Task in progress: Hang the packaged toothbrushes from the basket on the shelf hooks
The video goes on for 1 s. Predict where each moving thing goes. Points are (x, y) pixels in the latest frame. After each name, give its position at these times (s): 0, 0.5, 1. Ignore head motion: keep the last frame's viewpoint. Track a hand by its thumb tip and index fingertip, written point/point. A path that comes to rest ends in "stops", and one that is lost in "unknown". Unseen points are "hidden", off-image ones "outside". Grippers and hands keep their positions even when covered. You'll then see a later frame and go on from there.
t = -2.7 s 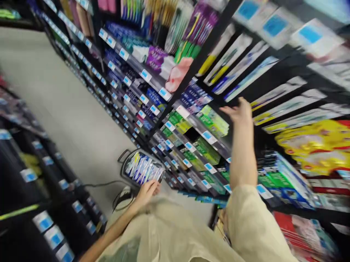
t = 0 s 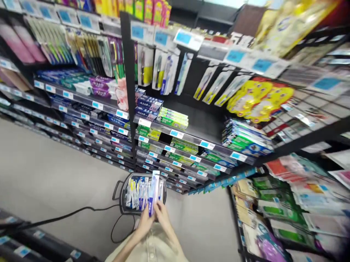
white and purple toothbrush pack: (154, 192) (175, 161) (182, 88)
left hand: (157, 210)/(154, 201) (160, 212)/(162, 215) (149, 223)/(152, 224)
right hand: (155, 202)/(154, 204) (173, 173)/(170, 172) (182, 99)/(181, 103)

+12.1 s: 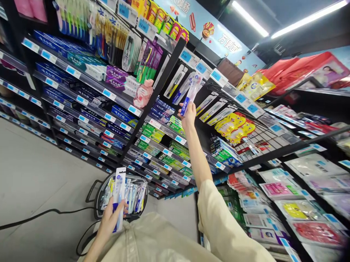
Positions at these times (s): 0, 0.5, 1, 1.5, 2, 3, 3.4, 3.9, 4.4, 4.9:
white and purple toothbrush pack: (191, 93) (186, 94) (184, 89) stops
white and blue toothbrush pack: (119, 199) (119, 200) (117, 199) (122, 187) (134, 176) (187, 94) (186, 95) (189, 99) stops
left hand: (125, 200)/(123, 200) (124, 201)/(123, 201) (124, 200)/(121, 201) (130, 190)/(127, 191) (141, 184)/(138, 181) (140, 202)/(143, 201) (139, 200)/(142, 199) (135, 195)/(138, 195) (138, 208)/(141, 207) (135, 206)/(138, 207)
right hand: (190, 100)/(187, 103) (187, 96)/(183, 101) (183, 105)/(181, 106) (163, 137)/(161, 135) (136, 170)/(138, 168) (193, 86)/(192, 89) (192, 85)/(189, 89) unknown

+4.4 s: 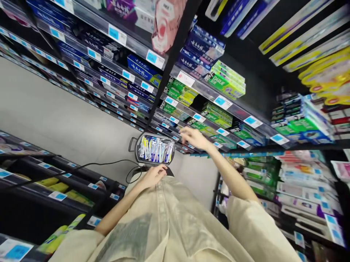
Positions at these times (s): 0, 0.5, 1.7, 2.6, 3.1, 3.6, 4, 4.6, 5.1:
white and purple toothbrush pack: hidden hidden hidden hidden (168, 150) (161, 154) (159, 141) (160, 141) (165, 139)
left hand: (165, 171)/(168, 170) (163, 168)/(165, 168) (148, 159)/(149, 161) (148, 160)/(149, 163) (151, 163)/(152, 165) (163, 154)/(161, 153) (161, 142)/(160, 141) (167, 142)/(167, 141) (167, 140)/(166, 139)
right hand: (182, 135)/(180, 132) (177, 171)/(175, 169) unknown

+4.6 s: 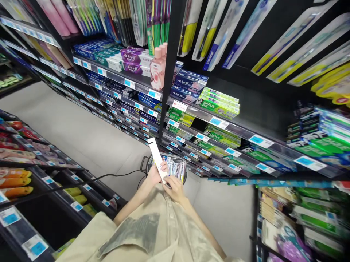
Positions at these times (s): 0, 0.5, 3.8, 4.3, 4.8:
left hand: (164, 161)/(164, 160) (162, 160)/(162, 158) (160, 182)/(162, 185) (157, 193)/(158, 197) (156, 192)/(157, 195)
right hand: (164, 183)/(162, 181) (167, 176)/(166, 176) (166, 172)/(168, 174) (164, 174)/(168, 174) (168, 175)/(168, 175)

